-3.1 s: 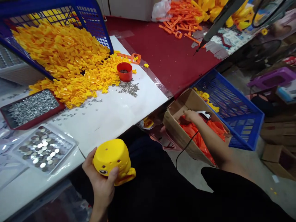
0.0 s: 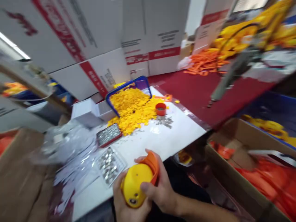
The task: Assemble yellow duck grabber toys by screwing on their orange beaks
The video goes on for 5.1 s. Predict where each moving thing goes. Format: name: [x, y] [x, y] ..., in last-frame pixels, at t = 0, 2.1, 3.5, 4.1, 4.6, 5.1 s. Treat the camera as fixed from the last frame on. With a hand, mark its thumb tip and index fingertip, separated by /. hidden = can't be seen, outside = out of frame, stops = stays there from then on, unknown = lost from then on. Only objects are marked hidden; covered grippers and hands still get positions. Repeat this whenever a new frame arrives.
yellow duck grabber body: hidden [151, 155] [148, 169] [150, 174] [148, 172] [155, 167]
orange lower beak: [152, 165] [150, 128] [138, 143] [138, 150] [149, 150] [194, 140]
orange upper beak: hidden hidden [122, 162] [123, 170] [125, 174] [208, 166]
right hand: [140, 192]/[143, 154] [142, 143]/[140, 138] [138, 160]/[131, 154] [140, 170]/[132, 161] [157, 180]/[132, 158] [181, 153]/[165, 140]

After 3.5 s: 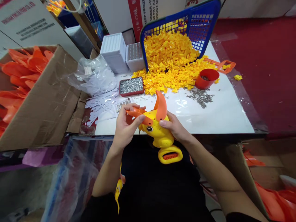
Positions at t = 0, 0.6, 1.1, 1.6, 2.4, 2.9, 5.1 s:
yellow duck grabber body: [160, 133] [160, 137] [159, 134] [168, 135] [177, 121] [178, 121] [175, 122]
orange lower beak: [161, 106] [158, 113] [172, 117] [250, 134] [215, 111] stops
orange upper beak: [140, 115] [139, 122] [140, 126] [260, 174] [222, 132] [220, 129] [222, 130]
left hand: [144, 115]/[134, 113] [149, 130]/[136, 116] [165, 146]/[137, 119] [216, 169]/[241, 173] [218, 143]/[227, 136] [150, 102]/[149, 105] [217, 137]/[198, 103]
right hand: [157, 121]/[150, 113] [156, 130]/[148, 119] [172, 147]/[150, 116] [218, 139]/[200, 115] unknown

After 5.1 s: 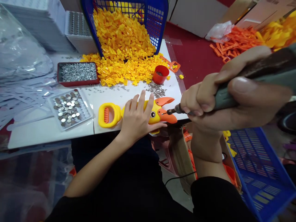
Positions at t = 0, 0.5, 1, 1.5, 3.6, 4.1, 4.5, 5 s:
orange lower beak: [165, 101] [164, 101] [162, 100] [162, 98] [160, 96] stops
orange upper beak: [168, 118] [168, 118] [169, 116] [167, 114] [166, 111] stops
grey-green electric screwdriver: [245, 86] [230, 78] [214, 70] [241, 75] hidden hidden hidden [227, 56]
left hand: [165, 124]/[152, 95] [165, 121]/[150, 100] [165, 119]/[149, 100] [150, 108]/[141, 97] [159, 122]/[161, 121] [161, 124]/[159, 120] [163, 124]/[156, 106] [162, 113]/[152, 100]
right hand: [230, 69]/[222, 80] [199, 79]/[201, 85] [175, 82]/[183, 82] [226, 70]/[228, 68] unknown

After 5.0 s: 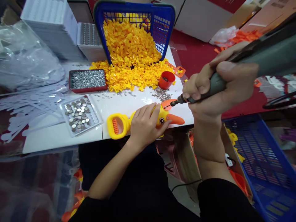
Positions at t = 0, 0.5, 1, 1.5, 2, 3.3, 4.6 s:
yellow duck grabber body: [143, 121] [142, 119] [143, 122] [133, 113] [140, 115] stops
orange lower beak: [168, 104] [165, 103] [165, 104] [165, 102] [169, 114] stops
orange upper beak: [175, 120] [174, 117] [175, 119] [168, 109] [161, 98] stops
grey-green electric screwdriver: [240, 69] [219, 57] [232, 46] [275, 82] [259, 93] [258, 106] [264, 111]
left hand: [171, 120]/[160, 106] [170, 119]/[161, 105] [171, 122]/[160, 107] [133, 116]/[148, 99] [142, 125]/[153, 118] [107, 96]/[112, 95] [155, 130]/[160, 126]
right hand: [219, 62]/[220, 67] [183, 63]/[188, 72] [185, 63]/[189, 66] [282, 69]/[264, 73] [273, 82]/[265, 78] [275, 83]/[269, 82] unknown

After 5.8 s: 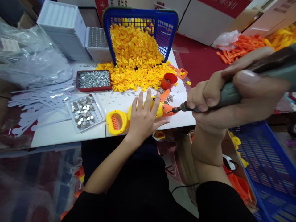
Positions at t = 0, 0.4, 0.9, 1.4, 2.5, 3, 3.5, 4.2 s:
grey-green electric screwdriver: hidden [217, 74] [209, 68] [234, 86] hidden hidden [237, 50] hidden
left hand: [168, 121]/[160, 96] [167, 117]/[161, 100] [166, 116]/[159, 98] [113, 102]/[113, 103] [162, 126]/[163, 124] [166, 123]/[155, 99] [161, 117]/[154, 101] [162, 118]/[154, 101]
right hand: [232, 65]/[235, 77] [200, 75]/[208, 76] [189, 73]/[196, 76] [243, 64]/[234, 76] [273, 87]/[263, 90] [244, 63]/[243, 73] [203, 48]/[209, 59] [190, 54]/[189, 62]

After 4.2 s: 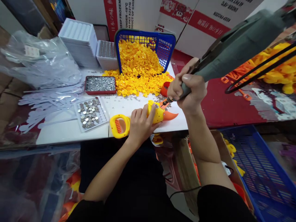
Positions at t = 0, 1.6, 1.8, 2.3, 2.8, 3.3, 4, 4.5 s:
yellow duck grabber body: [145, 117] [76, 150] [58, 160] [37, 169] outside [69, 161] [125, 138] [128, 137]
orange lower beak: [170, 115] [41, 123] [4, 140] outside outside [36, 135] [125, 108] [129, 108]
orange upper beak: [164, 104] outside outside outside outside outside [109, 112] [114, 112]
grey-green electric screwdriver: [217, 60] [225, 94] stops
thin white plastic strip: hidden hidden hidden hidden hidden hidden [142, 113] [134, 119]
left hand: [162, 121]/[154, 105] [14, 170]/[47, 146] [60, 166]/[59, 140] [47, 174]/[37, 156] outside [61, 166]/[58, 161] [130, 141]/[119, 128] [134, 139]/[121, 127]
right hand: [185, 69]/[184, 75] [113, 144]/[115, 150] [104, 139]/[108, 149] [95, 146]/[98, 164] [62, 129]/[62, 133] [60, 113]/[60, 118] [127, 122]/[125, 125] [132, 122]/[128, 123]

